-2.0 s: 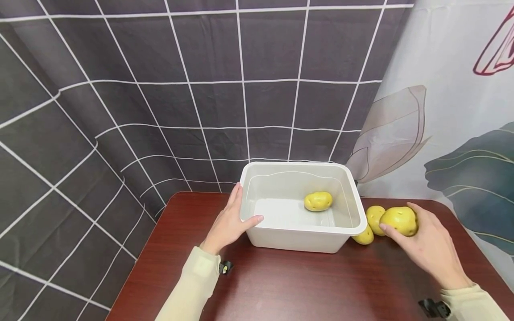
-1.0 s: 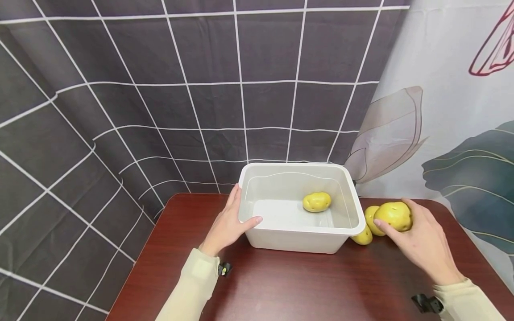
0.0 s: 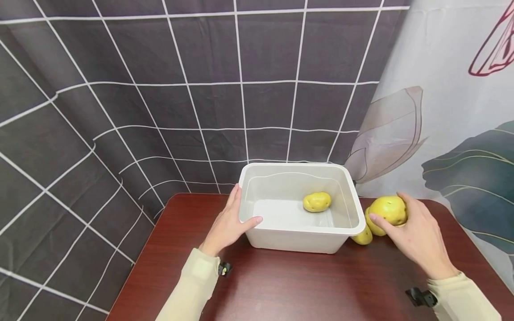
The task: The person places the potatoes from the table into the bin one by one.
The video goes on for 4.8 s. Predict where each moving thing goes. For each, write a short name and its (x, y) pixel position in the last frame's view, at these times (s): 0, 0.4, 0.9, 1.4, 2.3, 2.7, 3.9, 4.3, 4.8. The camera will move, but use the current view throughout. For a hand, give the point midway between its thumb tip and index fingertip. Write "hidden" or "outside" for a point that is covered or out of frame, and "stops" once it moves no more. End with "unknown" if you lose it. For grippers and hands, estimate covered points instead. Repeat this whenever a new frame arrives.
yellow potato: (388, 210) (386, 207) (382, 206) (377, 204) (367, 202) (361, 202) (347, 202) (339, 203) (332, 204)
right hand: (392, 204) (390, 201) (386, 199) (380, 197) (369, 196) (362, 197) (347, 197) (341, 199) (333, 200)

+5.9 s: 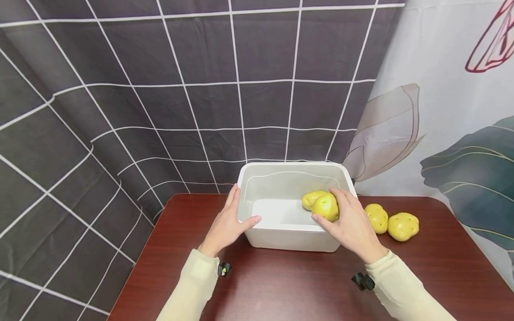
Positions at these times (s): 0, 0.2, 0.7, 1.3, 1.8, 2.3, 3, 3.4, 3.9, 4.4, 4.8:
yellow potato: (325, 208) (326, 211) (305, 214) stops
yellow potato: (403, 226) (403, 226) (403, 226) (403, 226) (403, 226) (403, 226) (403, 226) (403, 226) (403, 226) (394, 222) (394, 222)
right hand: (325, 204) (328, 203) (332, 200) (351, 201) (367, 202) (382, 204) (394, 212) (396, 214) (399, 216) (400, 220) (400, 222)

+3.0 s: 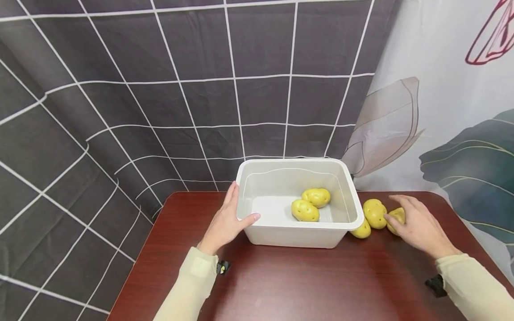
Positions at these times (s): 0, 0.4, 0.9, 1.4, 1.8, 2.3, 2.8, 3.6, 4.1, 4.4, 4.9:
right hand: (393, 208) (395, 209) (398, 211) (399, 215) (399, 217) (399, 218) (400, 219) (405, 219) (407, 217) stops

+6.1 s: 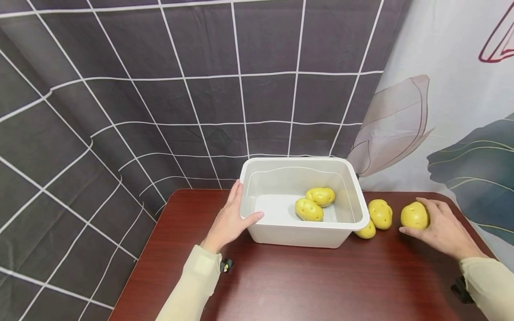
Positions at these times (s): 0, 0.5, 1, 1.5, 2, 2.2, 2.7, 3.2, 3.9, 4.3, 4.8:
yellow potato: (415, 216) (416, 215) (414, 213) (411, 211) (409, 210) (407, 209) (403, 207) (403, 206) (399, 204) (396, 203) (393, 201)
right hand: (415, 215) (415, 213) (413, 212) (411, 211) (408, 210) (407, 209) (403, 206) (402, 206) (399, 204) (396, 203) (391, 202)

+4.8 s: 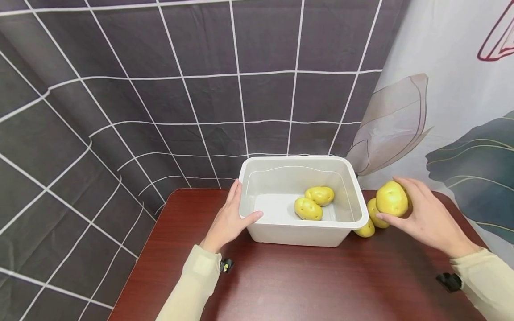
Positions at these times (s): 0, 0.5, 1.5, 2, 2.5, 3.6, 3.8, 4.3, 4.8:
yellow potato: (392, 200) (389, 198) (375, 194) (367, 191) (358, 191) (347, 192) (345, 192) (341, 193) (337, 194)
right hand: (390, 201) (386, 199) (372, 194) (364, 191) (357, 191) (345, 192) (343, 192) (338, 193) (335, 194)

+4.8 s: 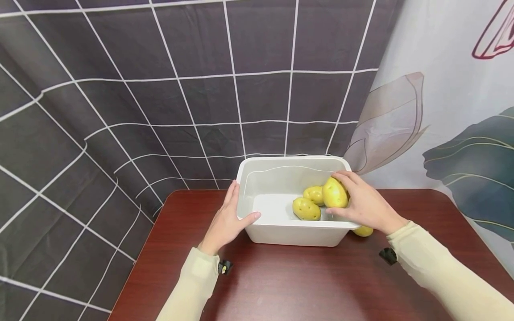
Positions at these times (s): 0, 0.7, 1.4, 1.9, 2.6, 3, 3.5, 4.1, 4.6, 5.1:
yellow potato: (335, 193) (335, 196) (317, 217) stops
right hand: (333, 194) (332, 194) (343, 187) (358, 185) (381, 192) (377, 199) (372, 207) (367, 212) (357, 216) (354, 219)

